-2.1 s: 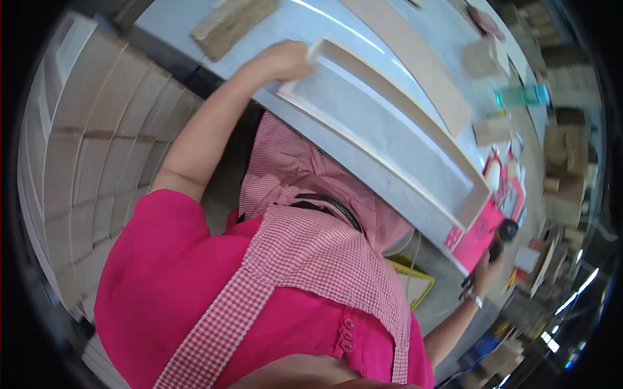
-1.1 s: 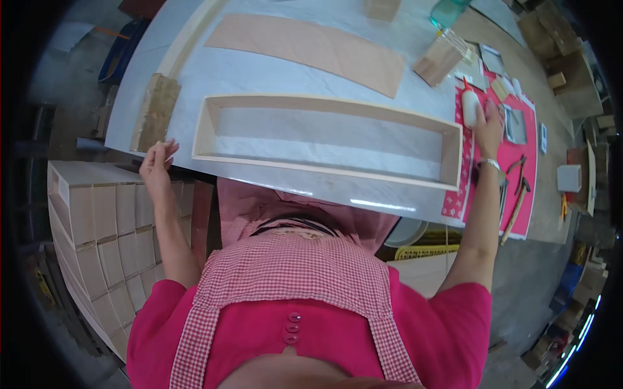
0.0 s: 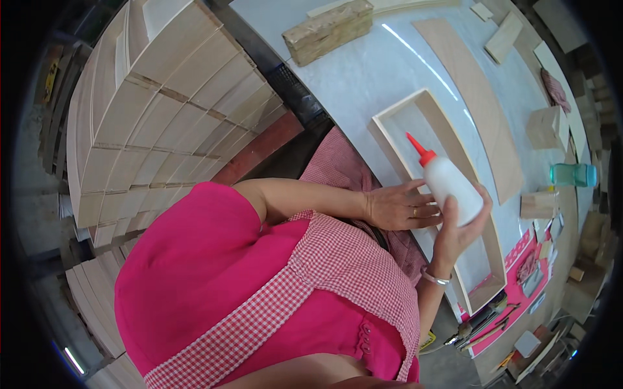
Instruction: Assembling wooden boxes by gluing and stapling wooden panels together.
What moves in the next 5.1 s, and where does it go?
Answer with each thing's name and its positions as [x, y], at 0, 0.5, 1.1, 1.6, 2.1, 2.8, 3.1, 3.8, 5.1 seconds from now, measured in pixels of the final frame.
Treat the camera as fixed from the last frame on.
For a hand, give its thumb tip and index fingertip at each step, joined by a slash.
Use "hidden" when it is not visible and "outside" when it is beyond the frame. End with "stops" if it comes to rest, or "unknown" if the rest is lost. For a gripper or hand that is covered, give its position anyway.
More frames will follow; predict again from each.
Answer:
rectangular wooden box frame: [450, 194] [456, 201] [454, 195] [446, 186] [443, 186] [440, 186] [441, 192] [448, 205] [450, 177]
white glue bottle with red nozzle: [451, 187] [421, 155] [446, 134] [466, 135] [489, 187] [500, 268] [500, 290] [499, 317] [485, 284]
left hand: [416, 225]/[432, 220] [412, 224]/[426, 224] [414, 226]/[433, 227] [415, 227]/[438, 226] [415, 223]/[436, 222] [410, 217]/[427, 216] [407, 214]/[425, 212] [406, 210]/[422, 207] [423, 201]/[433, 197]
right hand: [457, 194]/[478, 186] [414, 165]/[449, 149] [443, 138]/[469, 133] [463, 134]/[486, 137] [486, 186]/[506, 192] [499, 268]/[509, 275] [498, 289]/[506, 297] [499, 315]/[501, 324] [491, 295]/[495, 291]

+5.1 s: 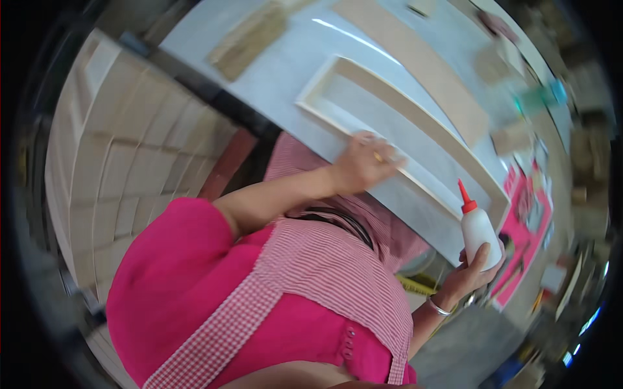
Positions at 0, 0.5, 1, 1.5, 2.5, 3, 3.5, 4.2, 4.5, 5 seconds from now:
white glue bottle with red nozzle: [479, 233] [359, 122] [395, 154] [444, 211] [485, 276] [493, 284] [521, 193] [513, 186] stops
thin pale plywood panel: [411, 305] [411, 305] [411, 305] [411, 305] [411, 305] [411, 305] [411, 305] [411, 305] [411, 305] [419, 324]
left hand: [388, 171]/[395, 163] [374, 193]/[387, 181] [371, 200]/[383, 191] [365, 200]/[376, 190] [365, 202]/[378, 192] [364, 199]/[375, 189] [355, 201]/[370, 191] [335, 171]/[354, 159] [348, 164]/[366, 150] [345, 159]/[366, 144]
right hand: [490, 243]/[495, 238] [360, 121]/[383, 108] [399, 152]/[422, 143] [448, 211]/[465, 207] [488, 279]/[494, 282] [495, 286]/[497, 291] [515, 194]/[520, 204] [528, 244]/[528, 243] [386, 314]/[378, 320] [377, 287]/[368, 304]

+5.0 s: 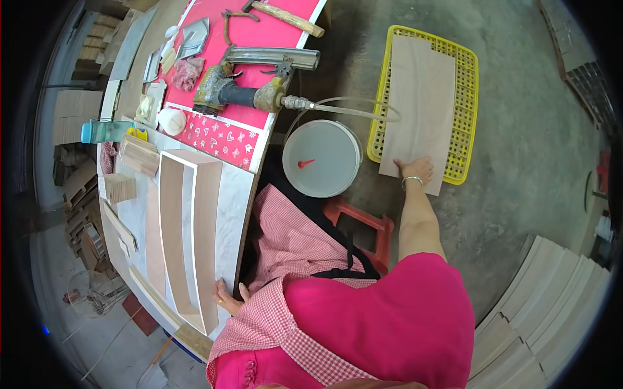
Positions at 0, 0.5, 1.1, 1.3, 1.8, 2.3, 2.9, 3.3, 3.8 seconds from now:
rectangular wooden box frame: [189, 238] [189, 238] [189, 238] [189, 238] [189, 238] [231, 257] hidden hidden hidden
thin pale plywood panel: [421, 109] [431, 121] [177, 99] [154, 204] [193, 229] [189, 280] [183, 268] [201, 251] [171, 272]
left hand: [240, 286]/[220, 280] [245, 284]/[224, 278] [248, 290]/[235, 287] [231, 320]/[229, 322] [225, 321]/[216, 323] [220, 323]/[217, 323] [219, 330]/[216, 329] stops
right hand: [399, 161]/[427, 162] [439, 171]/[450, 168] [418, 53]/[426, 62] [245, 70]/[275, 64] [163, 145]/[169, 128] [160, 154]/[163, 139] [170, 178]/[167, 156] [198, 121]/[195, 117] [225, 145]/[219, 140]

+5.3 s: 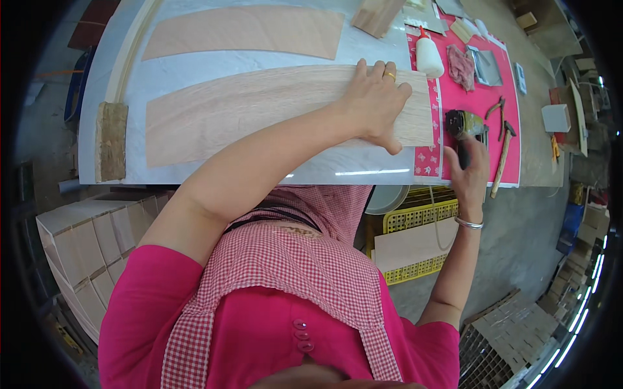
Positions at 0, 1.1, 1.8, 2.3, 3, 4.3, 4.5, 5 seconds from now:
pneumatic staple gun: [466, 131] [482, 179] [479, 182] [430, 185] [422, 182] [317, 183] [325, 179] [248, 163]
thin pale plywood panel: [287, 105] [286, 108] [284, 112] [272, 118] [225, 129] [205, 135] [197, 136] [211, 129]
left hand: [389, 142]/[395, 92] [397, 145]/[405, 97] [263, 156]/[270, 91] [206, 162]/[197, 121] [191, 169]/[172, 120] [184, 168]/[176, 121] [178, 165]/[171, 122] [196, 164]/[189, 104]
right hand: [448, 152]/[457, 140] [468, 188]/[472, 194] [462, 197]/[469, 202] [409, 204]/[422, 204] [401, 200]/[414, 202] [294, 209]/[314, 203] [299, 207]/[319, 200] [231, 204]/[255, 180]

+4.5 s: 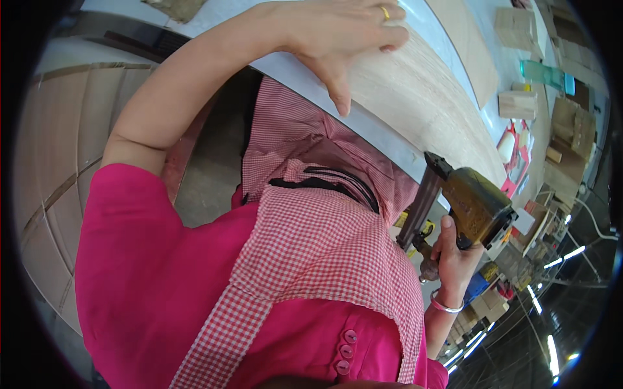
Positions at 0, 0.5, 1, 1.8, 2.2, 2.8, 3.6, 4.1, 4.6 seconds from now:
rectangular wooden box frame: hidden hidden hidden hidden [396, 47] [389, 75] [386, 95] stops
pneumatic staple gun: [467, 207] [445, 167] [437, 150] [410, 204] [456, 192] [465, 252] [474, 228] [482, 225] [480, 224]
thin pale plywood panel: [428, 102] [406, 85] [401, 80] [406, 75] [423, 77] [424, 80] [426, 96] [422, 99] [420, 99]
left hand: [358, 91]/[392, 41] [335, 89]/[412, 43] [342, 91]/[412, 45] [274, 167]/[266, 103] [350, 193]/[351, 139] outside outside stops
right hand: [445, 215]/[448, 213] [424, 195]/[438, 181] [407, 181]/[424, 165] [384, 222]/[401, 205] [438, 208]/[446, 200] [453, 264]/[461, 258] [459, 238]/[468, 230] [469, 234]/[478, 227] [467, 235]/[482, 220]

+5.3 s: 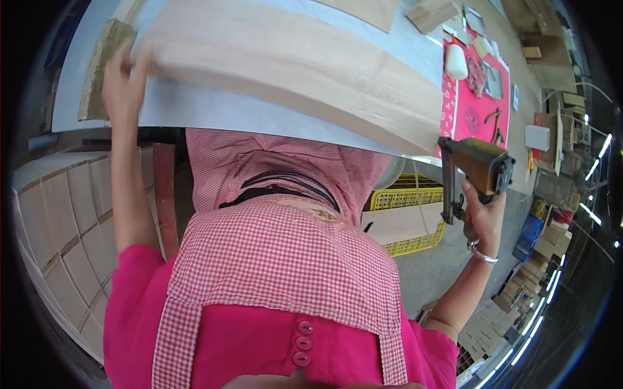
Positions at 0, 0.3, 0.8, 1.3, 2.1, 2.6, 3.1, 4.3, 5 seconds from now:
pneumatic staple gun: [477, 170] [489, 165] [476, 208] [477, 194] [483, 172] [455, 168] [460, 177] [417, 168] [409, 169]
thin pale plywood panel: [302, 60] [312, 83] [329, 83] [329, 80] [330, 89] [309, 85] [332, 95] [314, 87] [290, 85]
left hand: [147, 52]/[129, 46] [168, 134]/[151, 108] [447, 118]/[453, 105] [436, 130]/[451, 105] [287, 124]/[298, 70] [259, 122]/[260, 70] [303, 125]/[317, 68] [265, 112]/[269, 46] [252, 120]/[250, 59]
right hand: [462, 182]/[466, 184] [479, 176]/[480, 183] [464, 217]/[465, 216] [463, 205]/[465, 205] [473, 180]/[473, 186] [438, 186]/[444, 183] [444, 190]/[447, 192] [397, 195]/[411, 182] [389, 188]/[396, 188]

